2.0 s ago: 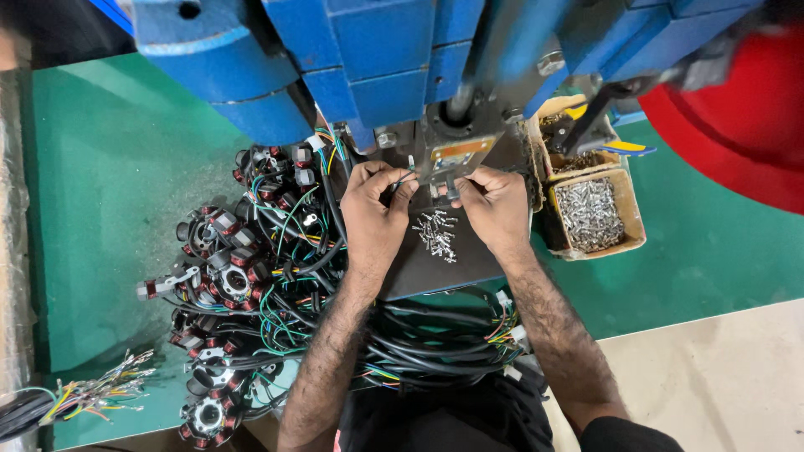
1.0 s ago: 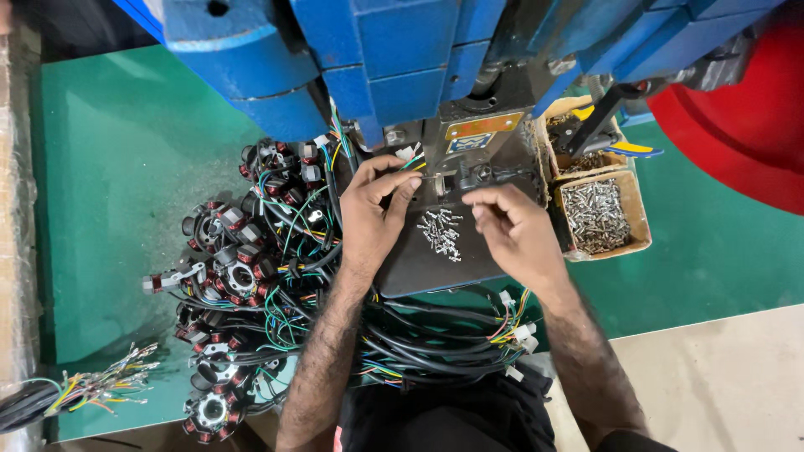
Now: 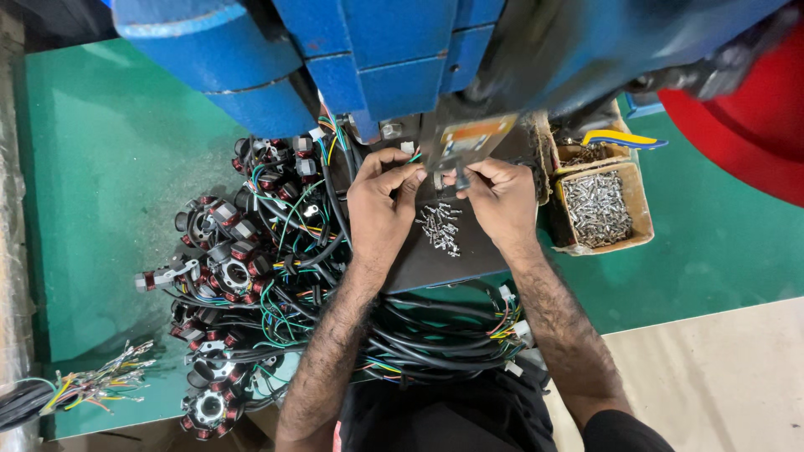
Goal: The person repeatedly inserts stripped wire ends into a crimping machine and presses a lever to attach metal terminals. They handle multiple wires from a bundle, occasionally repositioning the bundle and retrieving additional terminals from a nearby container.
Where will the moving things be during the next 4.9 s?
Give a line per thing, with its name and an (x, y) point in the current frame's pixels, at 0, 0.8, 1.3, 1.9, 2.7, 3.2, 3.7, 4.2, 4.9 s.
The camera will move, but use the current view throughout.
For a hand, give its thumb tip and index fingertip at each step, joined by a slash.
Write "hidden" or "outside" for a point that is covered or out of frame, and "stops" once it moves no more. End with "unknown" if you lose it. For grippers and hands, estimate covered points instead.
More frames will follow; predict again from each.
black wire harness with white connector: (411, 156) (320, 130) (323, 130) (323, 130) (323, 130) hidden hidden hidden hidden
black wire harness with white connector: hidden hidden (496, 345) (427, 254) (376, 175) (393, 163) (412, 160) stops
left hand: (421, 176)/(420, 162) (341, 142)/(282, 107) (488, 362)/(484, 339) (431, 282)/(442, 294) (389, 191)/(388, 177) (400, 184)/(399, 170) (408, 180)/(409, 161) stops
right hand: (461, 170)/(450, 166) (590, 207)/(599, 195) (585, 213)/(591, 209) (583, 214)/(590, 213) (467, 185)/(463, 174) (491, 217)/(494, 203) (471, 205)/(468, 188) (462, 177)/(457, 170) (464, 173)/(452, 163)

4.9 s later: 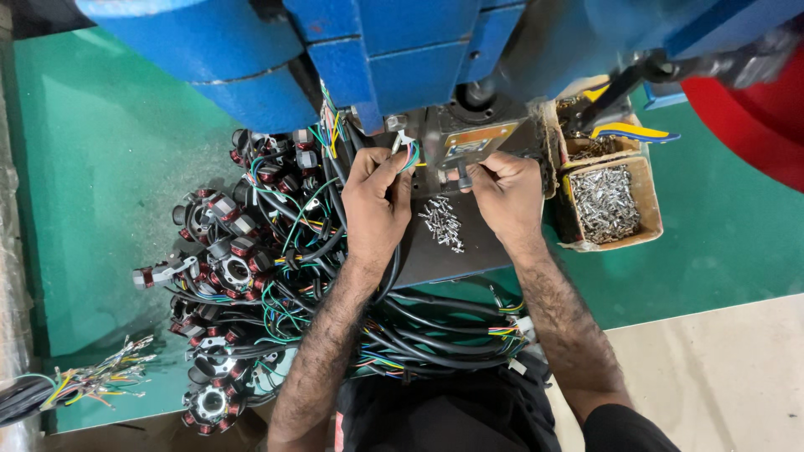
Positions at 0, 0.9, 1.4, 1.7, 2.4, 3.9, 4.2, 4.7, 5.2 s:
black wire harness with white connector: (410, 152) (359, 207) (224, 174) (293, 113) (311, 119) hidden hidden hidden hidden
black wire harness with white connector: (518, 305) (518, 305) (518, 305) (518, 305) (528, 300) (407, 182) (407, 180) (413, 181) (287, 143)
left hand: (407, 171)/(408, 153) (387, 215)/(381, 186) (281, 158)/(264, 136) (337, 111)/(298, 108) (495, 322)/(505, 308) (400, 177)/(409, 162) (400, 176)/(407, 161) (401, 177)/(409, 163) (304, 137)/(303, 127)
right hand: (466, 164)/(454, 154) (465, 195)/(458, 182) (492, 207)/(483, 193) (535, 215)/(526, 204) (589, 235)/(595, 223) (472, 169)/(464, 163) (466, 166)/(457, 160) (471, 166)/(457, 160) (543, 179)/(536, 166)

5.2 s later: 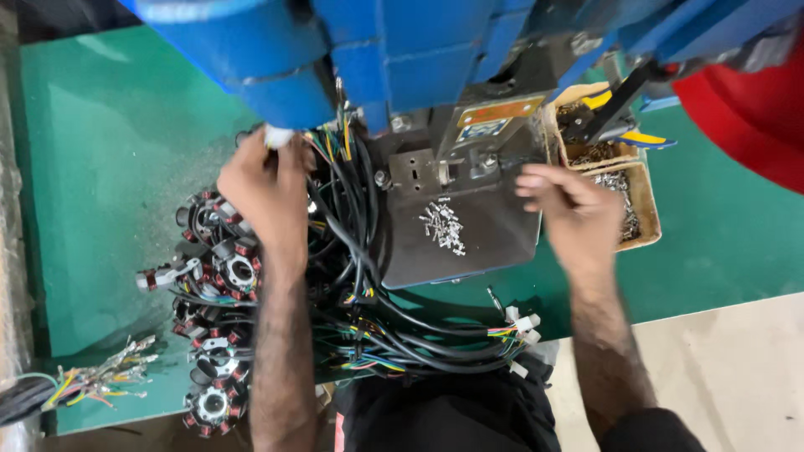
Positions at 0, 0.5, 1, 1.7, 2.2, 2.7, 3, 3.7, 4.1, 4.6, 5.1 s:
black wire harness with white connector: (289, 143) (308, 135) stops
black wire harness with white connector: hidden hidden (497, 336) (427, 236) (394, 189) (411, 162) (411, 160) (415, 163) (412, 165) (376, 166) (407, 167)
left hand: (305, 137)/(304, 128) (360, 214)/(322, 226) (494, 338)/(495, 325) (425, 251)/(430, 245) (396, 201)/(405, 199) (410, 170)/(404, 160) (408, 171)/(404, 160) (409, 173)/(407, 161) (410, 172)/(409, 160) (388, 174)/(389, 180) (412, 173)/(406, 164)
right hand: (537, 180)/(531, 167) (585, 208)/(591, 198) (605, 199)/(607, 190) (526, 237)/(530, 219) (456, 219)/(458, 208) (467, 202)/(471, 195) (467, 181)/(464, 167) (467, 169)/(455, 165) (463, 168)/(453, 166) (501, 222)/(510, 207) (481, 187)/(478, 177)

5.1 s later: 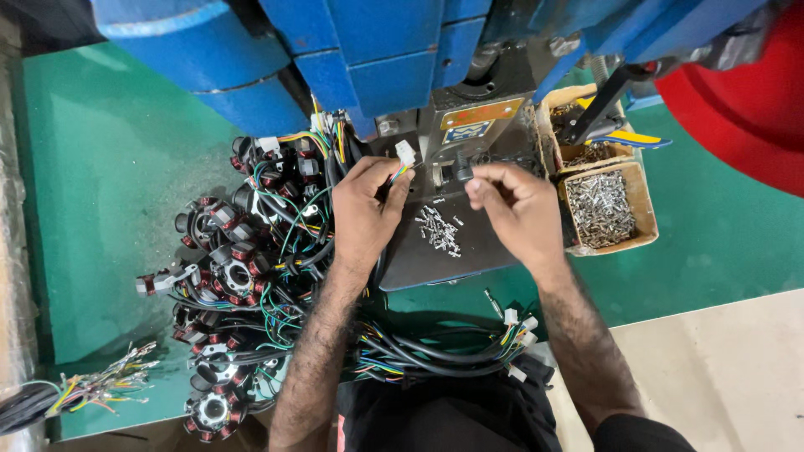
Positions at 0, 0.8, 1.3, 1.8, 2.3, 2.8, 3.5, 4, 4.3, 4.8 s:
black wire harness with white connector: (401, 169) (405, 172) (406, 173) (319, 191) (193, 120) (276, 132) (291, 122) hidden hidden hidden
black wire harness with white connector: hidden hidden hidden hidden hidden hidden (510, 349) (458, 283) (443, 275) (375, 171)
left hand: (406, 176)/(400, 166) (410, 181)/(407, 165) (410, 180)/(409, 164) (330, 200)/(350, 173) (230, 121)/(226, 90) (332, 125)/(283, 97) (463, 378)/(466, 359) (466, 295)/(495, 287) (452, 288)/(455, 287) (392, 180)/(393, 177)
right hand: (476, 188)/(472, 178) (460, 168)/(449, 164) (459, 166)/(447, 160) (469, 200)/(464, 188) (491, 217)/(486, 204) (548, 219)/(543, 209) (590, 212)/(598, 208) (568, 216)/(577, 206) (488, 224)/(489, 211) (471, 216)/(473, 206)

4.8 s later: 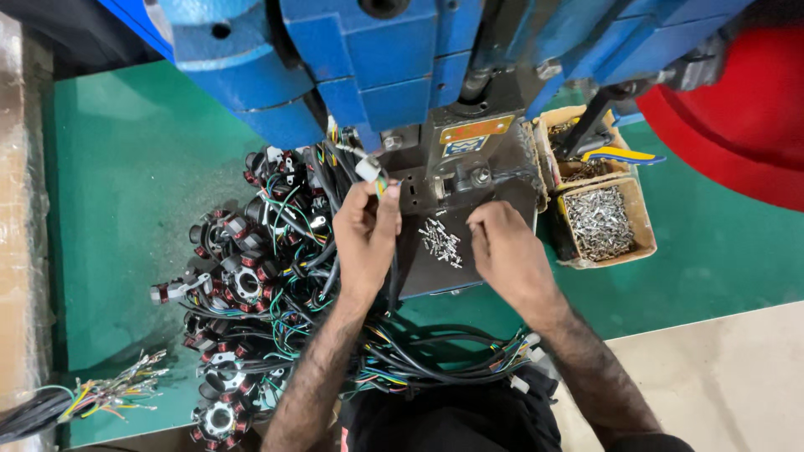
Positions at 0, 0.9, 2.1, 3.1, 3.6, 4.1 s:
black wire harness with white connector: (379, 185) (421, 176) (399, 196) (400, 190) (409, 185) (417, 177)
left hand: (395, 193)/(397, 191) (423, 190)/(420, 174) (411, 216)/(393, 201) (404, 207)/(398, 193) (411, 202)/(410, 192) (423, 187)/(418, 176)
right hand: (471, 229)/(473, 219) (462, 188)/(452, 182) (447, 200)/(442, 193) (474, 217)/(467, 206) (465, 190)/(460, 177) (459, 188)/(452, 182)

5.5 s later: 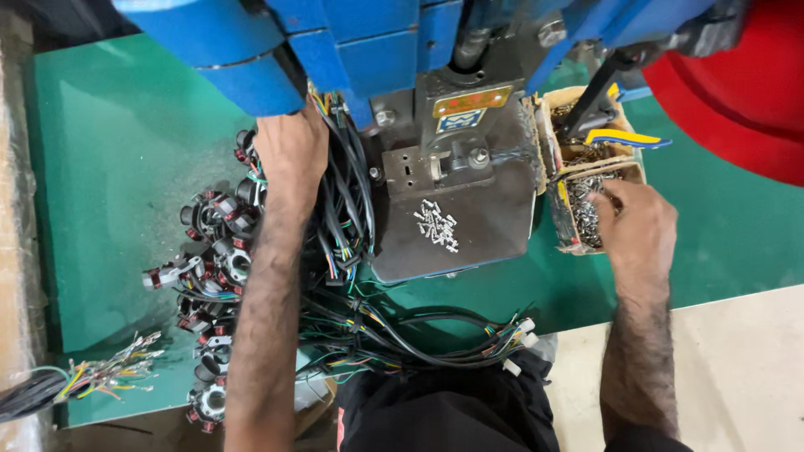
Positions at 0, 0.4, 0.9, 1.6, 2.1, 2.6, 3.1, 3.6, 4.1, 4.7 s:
black wire harness with white connector: hidden (498, 343) (472, 310) (469, 297) (449, 269) (445, 273) (328, 194) (387, 159) (393, 156) (402, 160)
left hand: (309, 88)/(302, 93) (457, 339)/(450, 332) (442, 369)/(436, 354) (470, 308)/(470, 282) (449, 287)/(457, 279) (446, 291)/(447, 281) (360, 193)/(362, 192) (402, 172)/(401, 165) (405, 168)/(406, 159) (413, 168)/(410, 156)
right hand: (591, 194)/(604, 183) (588, 202)/(594, 198) (625, 193)/(631, 194) (561, 247)/(556, 227) (492, 288)/(487, 260) (484, 286)/(477, 270) (483, 217)/(477, 208) (476, 206)/(478, 191) (466, 219)/(462, 205) (458, 169)/(453, 162)

